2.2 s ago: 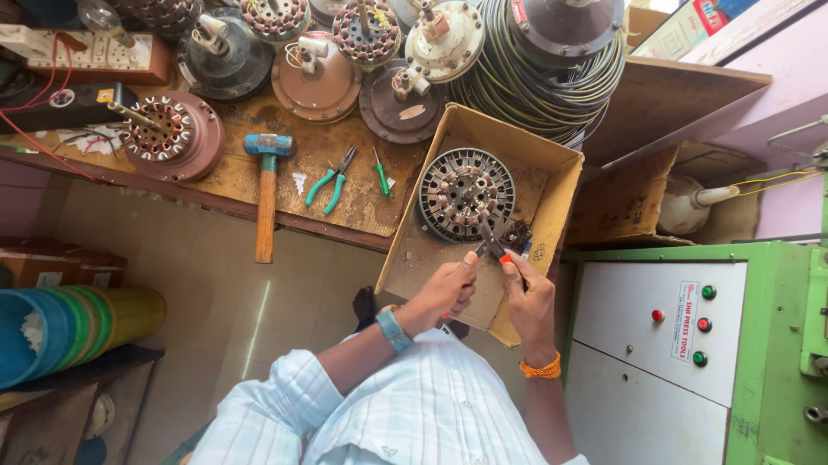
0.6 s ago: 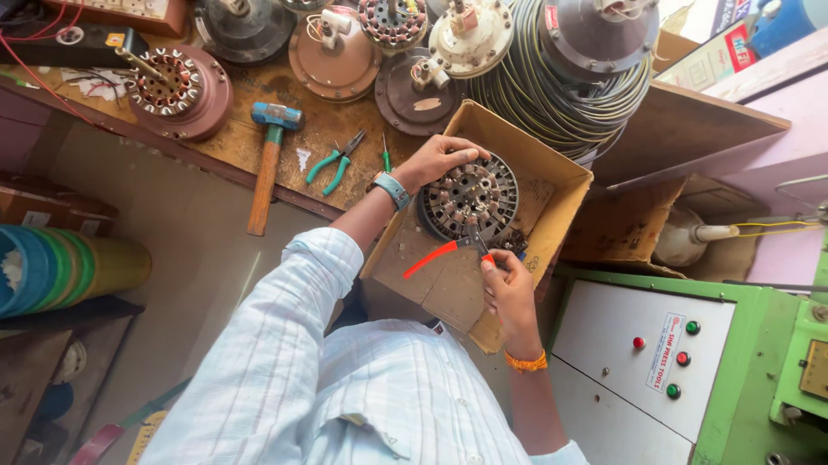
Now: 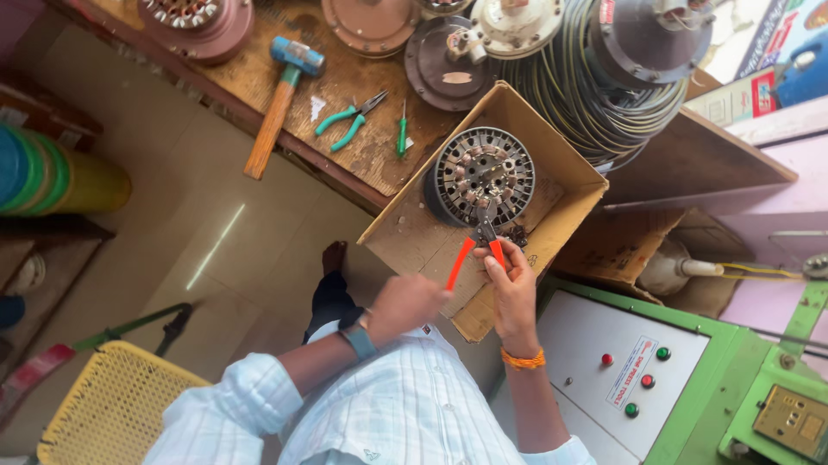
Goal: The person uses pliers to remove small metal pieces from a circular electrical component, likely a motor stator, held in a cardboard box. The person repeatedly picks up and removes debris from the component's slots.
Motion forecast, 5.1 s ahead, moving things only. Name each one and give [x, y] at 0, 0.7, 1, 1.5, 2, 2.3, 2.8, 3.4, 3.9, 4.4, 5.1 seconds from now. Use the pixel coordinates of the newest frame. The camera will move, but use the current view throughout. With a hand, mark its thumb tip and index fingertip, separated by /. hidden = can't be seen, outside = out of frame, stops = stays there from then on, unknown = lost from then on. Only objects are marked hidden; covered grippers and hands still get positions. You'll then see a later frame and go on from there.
red-handled cutting pliers: [481, 240] [477, 241] [479, 240] [474, 238] [481, 239] [502, 255] [538, 284] [573, 301] [506, 240] [499, 253] [487, 249]
round slotted motor stator: [484, 177] [484, 177] [484, 177] [487, 175] [488, 174] [485, 177] [486, 186] [494, 204] [495, 172] [495, 172] [496, 193]
left hand: [449, 296]/[429, 305] [417, 250]/[420, 249] [432, 254]/[437, 254] [474, 111]/[474, 124] [474, 114]/[469, 119] [478, 116]/[474, 124] [514, 189]/[502, 178] [520, 204]/[527, 175] [499, 247]/[503, 265] [481, 250]/[472, 275] [504, 150]/[515, 141]
right hand: [489, 256]/[491, 235] [466, 256]/[454, 259] [466, 255]/[456, 259] [467, 257]/[454, 260] [467, 263]/[456, 263] [488, 285]/[483, 259] [522, 284]/[552, 277] [569, 297]/[569, 291] [524, 244]/[522, 228] [514, 282]/[513, 259] [507, 271]/[510, 252]

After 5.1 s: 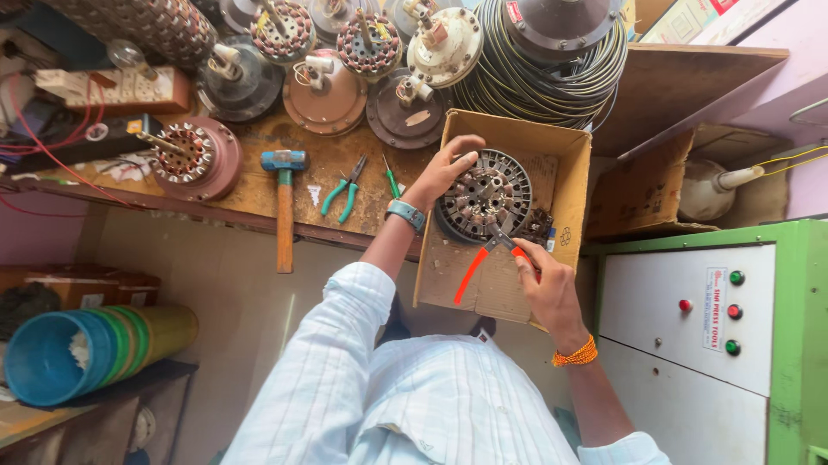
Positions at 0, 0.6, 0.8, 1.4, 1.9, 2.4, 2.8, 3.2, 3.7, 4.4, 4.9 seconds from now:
red-handled cutting pliers: [497, 247] [496, 248] [491, 245] [486, 236] [494, 238] [499, 234] [487, 231] [481, 240] [483, 250] [444, 238] [381, 184]
round slotted motor stator: [484, 195] [480, 196] [476, 195] [477, 183] [473, 182] [473, 182] [473, 182] [481, 179] [479, 184] [475, 176] [475, 176]
left hand: [477, 155]/[483, 144] [472, 158]/[466, 135] [485, 206]/[464, 149] [488, 206]/[467, 147] [465, 216]/[434, 180] [508, 299]/[495, 303] [446, 217]/[432, 200] [455, 143]/[452, 147] [478, 158]/[446, 143] [321, 192]/[327, 192] [300, 235]/[305, 237]
right hand: [522, 259]/[518, 241] [515, 261]/[516, 243] [517, 258]/[514, 241] [513, 246]/[500, 231] [521, 239]/[506, 227] [509, 245]/[495, 232] [492, 243]/[469, 261] [480, 254]/[458, 264] [470, 269]/[475, 279] [425, 265]/[416, 245] [359, 188]/[368, 173]

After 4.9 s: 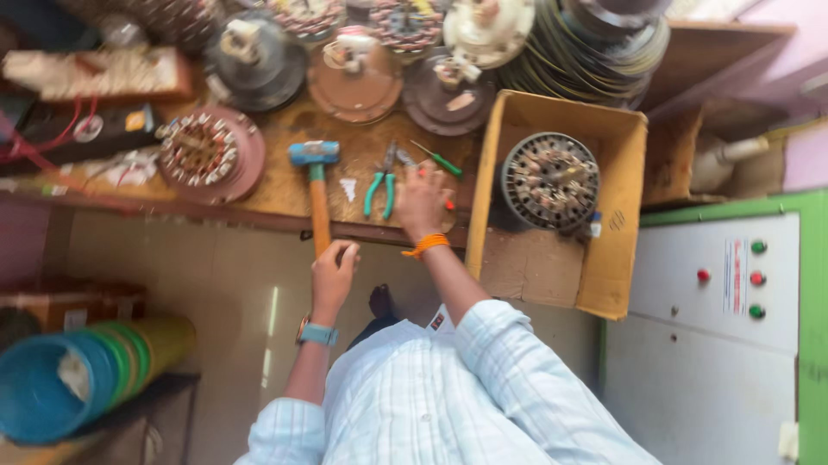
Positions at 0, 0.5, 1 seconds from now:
red-handled cutting pliers: [424, 182] [415, 167] [415, 167]
teal-handled long-nose pliers: [383, 181] [389, 175] [660, 247]
left hand: [353, 247]/[356, 249] [367, 246]/[380, 254] [608, 167]/[596, 144]
right hand: [402, 189]/[413, 172] [388, 189]/[399, 154] [671, 269]/[657, 235]

